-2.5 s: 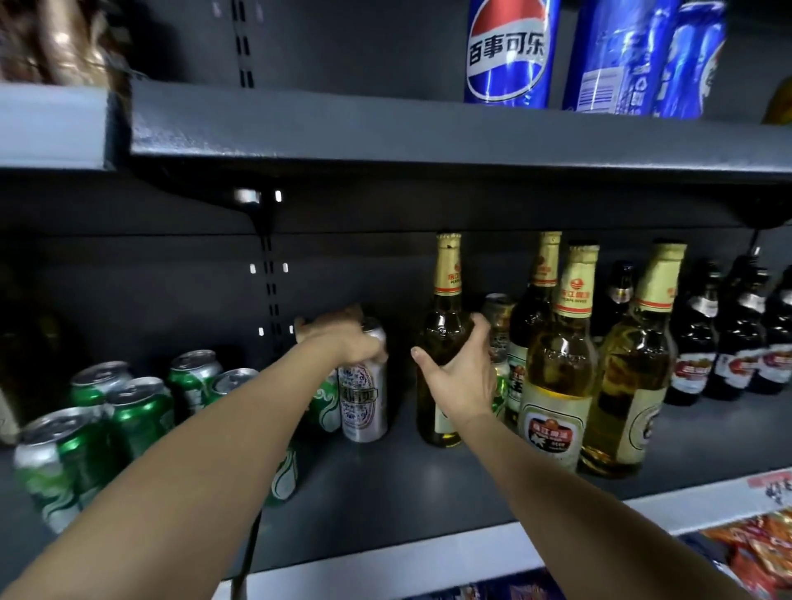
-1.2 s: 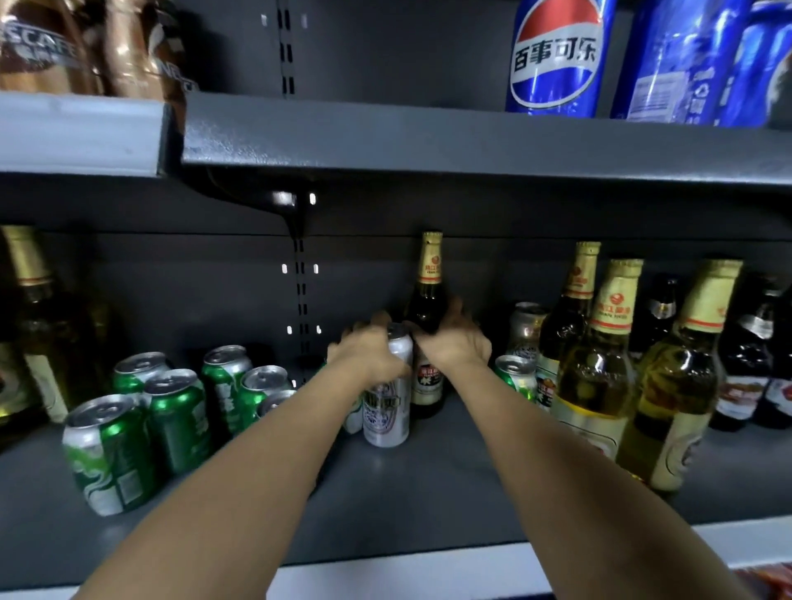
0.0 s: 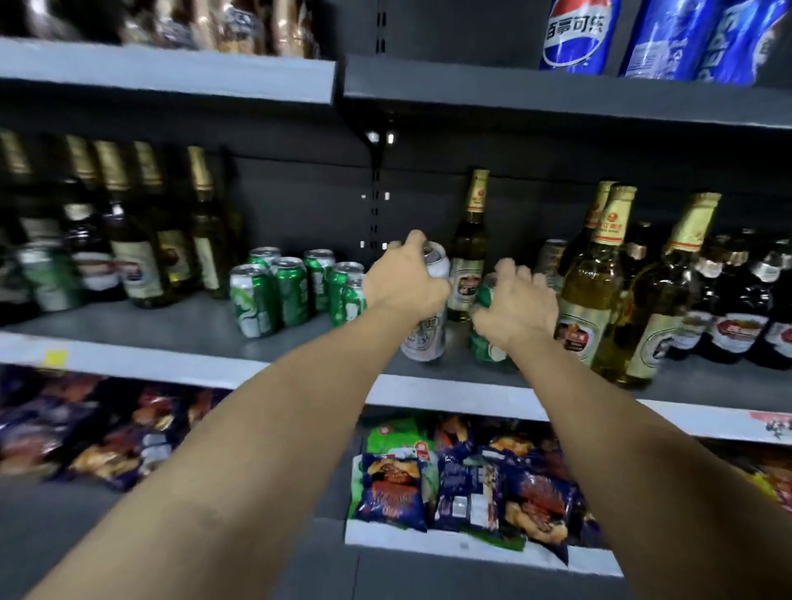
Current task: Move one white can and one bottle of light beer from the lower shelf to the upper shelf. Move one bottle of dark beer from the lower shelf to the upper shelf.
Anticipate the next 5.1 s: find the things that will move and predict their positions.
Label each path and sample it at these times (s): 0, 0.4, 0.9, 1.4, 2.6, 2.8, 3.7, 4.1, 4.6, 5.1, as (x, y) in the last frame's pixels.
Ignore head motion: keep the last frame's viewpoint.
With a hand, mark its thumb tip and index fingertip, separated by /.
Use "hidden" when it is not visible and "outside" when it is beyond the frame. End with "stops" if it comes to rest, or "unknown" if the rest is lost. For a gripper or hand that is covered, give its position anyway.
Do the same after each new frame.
tall white beer can: (424, 309) (219, 387) outside outside outside outside outside hidden hidden hidden
green beer can: (488, 324) (304, 378) outside outside outside outside outside outside hidden hidden
dark beer bottle with orange cap: hidden outside outside outside outside outside outside (44, 267) (319, 505) (758, 409)
left hand: (448, 278)/(426, 244) (230, 332)/(200, 301) outside outside outside outside outside (52, 331)/(65, 297) outside/(343, 495) (744, 458)/(716, 413)
right hand: (475, 306)/(500, 270) (277, 355)/(304, 308) outside outside outside outside outside (5, 229)/(33, 244) (296, 441)/(357, 452) (734, 363)/outside

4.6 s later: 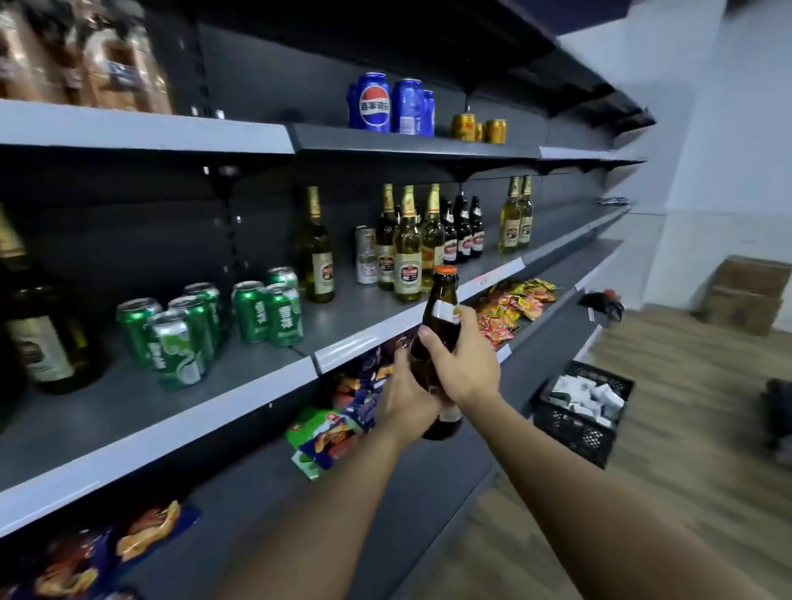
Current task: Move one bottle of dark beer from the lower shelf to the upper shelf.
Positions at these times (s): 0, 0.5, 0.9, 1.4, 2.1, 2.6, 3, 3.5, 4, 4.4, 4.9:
light beer bottle with gold foil neck: (408, 247) (408, 247) (408, 247) (408, 247) (408, 247) (401, 246) (356, 254) (293, 263) (311, 256) stops
light beer bottle with gold foil neck: (432, 241) (432, 241) (432, 241) (432, 241) (432, 241) (432, 238) (423, 238) (360, 248) (365, 246) (372, 243) (372, 243)
dark beer bottle with orange cap: (438, 350) (496, 261) (484, 237) (459, 241) stops
left hand: (461, 388)/(428, 357) (499, 280)/(484, 271) (490, 256)/(478, 243) (467, 254)/(444, 245) (458, 260)/(457, 263) (427, 249)/(385, 245) (379, 260)/(352, 259) (322, 265)/(289, 267) (336, 245)/(306, 246) (417, 246)/(395, 234) (399, 250)/(367, 242)
right hand: (421, 327)/(443, 315) (486, 247)/(502, 245) (477, 228)/(490, 225) (455, 230)/(463, 223) (436, 224)/(439, 207) (423, 237)/(431, 222) (411, 237)/(421, 223) (346, 251)/(355, 228) (356, 241)/(364, 221) (462, 212)/(469, 210) (450, 245)/(462, 233)

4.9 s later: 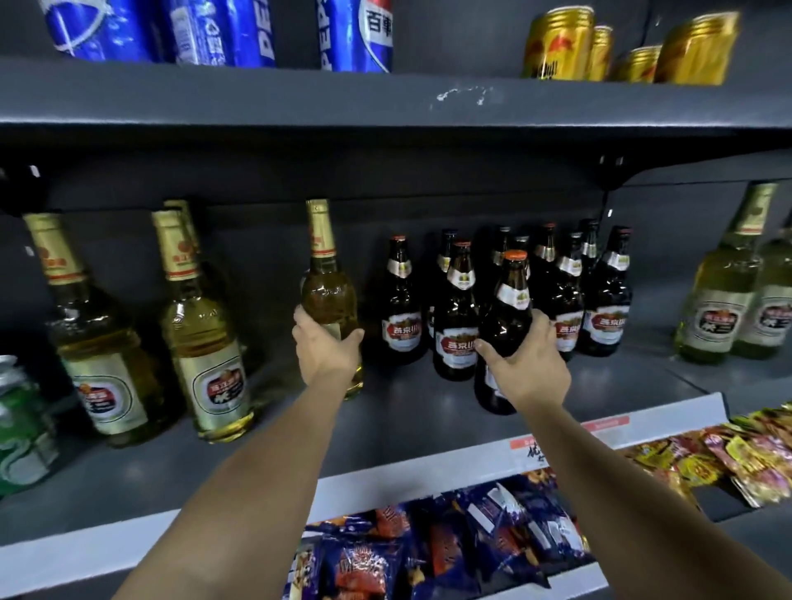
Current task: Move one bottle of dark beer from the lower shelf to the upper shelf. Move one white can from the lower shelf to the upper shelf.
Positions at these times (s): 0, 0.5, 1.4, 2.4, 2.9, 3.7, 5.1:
light beer bottle with gold foil neck: (329, 302) (300, 305) (301, 314) (273, 291) (269, 288) (246, 306) hidden
dark beer bottle with orange cap: (505, 334) (397, 334) (404, 323) (405, 317) (405, 317) (405, 317) hidden
tall white beer can: (322, 311) (322, 311) (322, 311) (327, 319) (327, 330) (204, 448) outside
left hand: (361, 327)/(299, 303) (332, 335)/(260, 310) (419, 364)/(383, 329) (298, 319)/(238, 289) (298, 321)/(235, 288) (118, 526)/(110, 469) unknown
right hand: (479, 339)/(531, 311) (372, 344)/(419, 309) (443, 285)/(446, 289) (306, 307)/(336, 273) (303, 308)/(340, 277) (138, 444)/(206, 367) outside

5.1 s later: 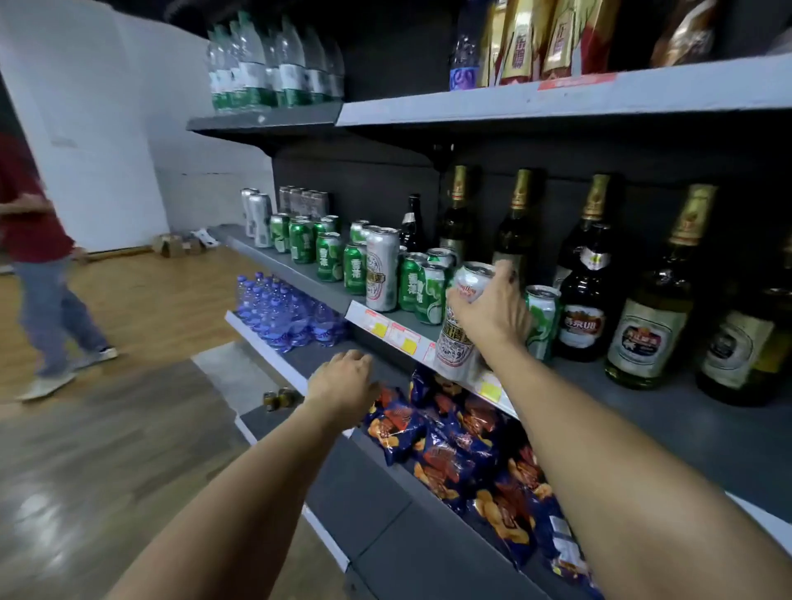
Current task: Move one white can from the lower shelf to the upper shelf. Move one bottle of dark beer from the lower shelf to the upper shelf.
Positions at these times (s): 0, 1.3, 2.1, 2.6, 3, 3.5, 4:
tall white beer can: (464, 324) (509, 295) (509, 295) (509, 295) (509, 295) (509, 295) hidden
dark beer bottle with blue cap: (412, 230) (412, 230) (403, 201) (321, 188) (288, 222) (415, 496) hidden
left hand: (379, 377)/(367, 366) (396, 215)/(388, 216) (413, 225)/(409, 210) (332, 212)/(323, 181) (303, 251)/(300, 229) (383, 544)/(415, 501) unknown
right hand: (453, 287)/(497, 269) (410, 217)/(433, 225) (393, 180)/(402, 179) (316, 177)/(334, 172) (291, 190)/(322, 187) (408, 429)/(490, 493) unknown

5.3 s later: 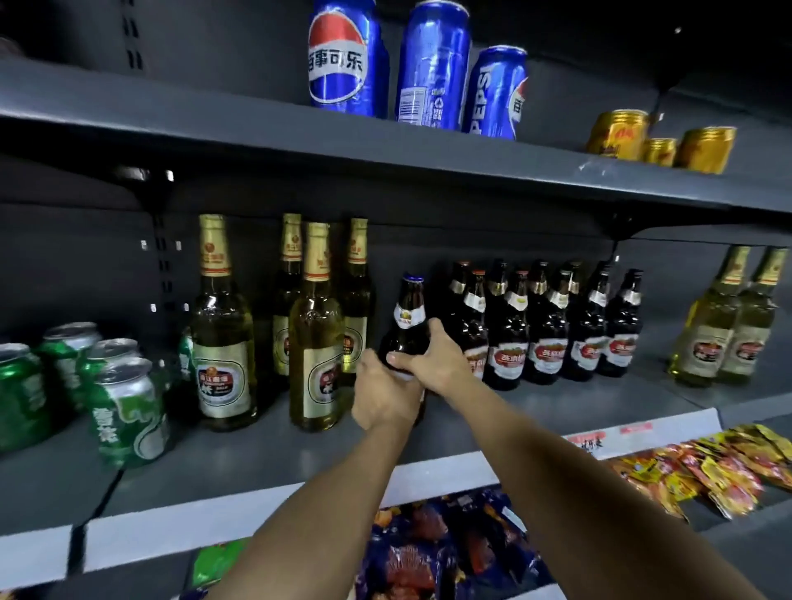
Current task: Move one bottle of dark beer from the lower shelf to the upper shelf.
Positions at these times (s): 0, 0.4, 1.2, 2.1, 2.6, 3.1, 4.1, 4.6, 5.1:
dark beer bottle with blue cap: (405, 349) (404, 350) (400, 325) (399, 317) stops
left hand: (410, 372)/(377, 359) (424, 405)/(381, 373) (399, 363)/(384, 356) (374, 335)/(328, 320) unknown
right hand: (383, 358)/(415, 333) (393, 355)/(417, 324) (399, 351)/(423, 326) (390, 310)/(395, 295) (349, 311)/(371, 280) (351, 296)/(362, 288) (197, 301)/(238, 262) outside outside

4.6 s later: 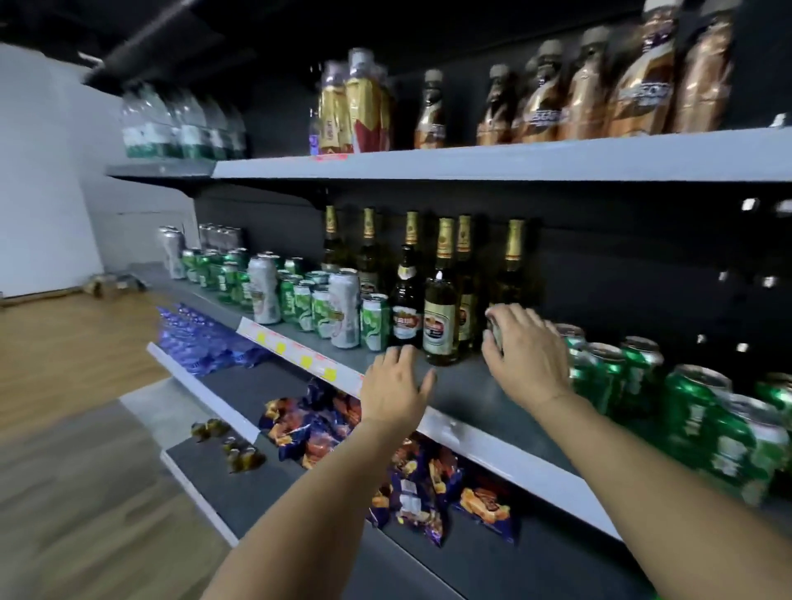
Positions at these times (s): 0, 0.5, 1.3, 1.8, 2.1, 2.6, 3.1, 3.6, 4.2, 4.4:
dark beer bottle with blue cap: (406, 301) (406, 301) (406, 298) (404, 300) (398, 300) (388, 315) (546, 410) outside outside outside
left hand: (437, 365)/(417, 349) (352, 316)/(345, 293) (380, 304)/(389, 296) (386, 303)/(389, 293) (383, 299)/(394, 281) (373, 311)/(386, 291) (543, 472)/(540, 404) outside outside outside
right hand: (494, 332)/(494, 319) (394, 283)/(408, 269) (395, 274)/(422, 275) (400, 274)/(420, 274) (393, 273)/(419, 265) (386, 278)/(401, 280) (543, 351)/(572, 364) outside outside outside

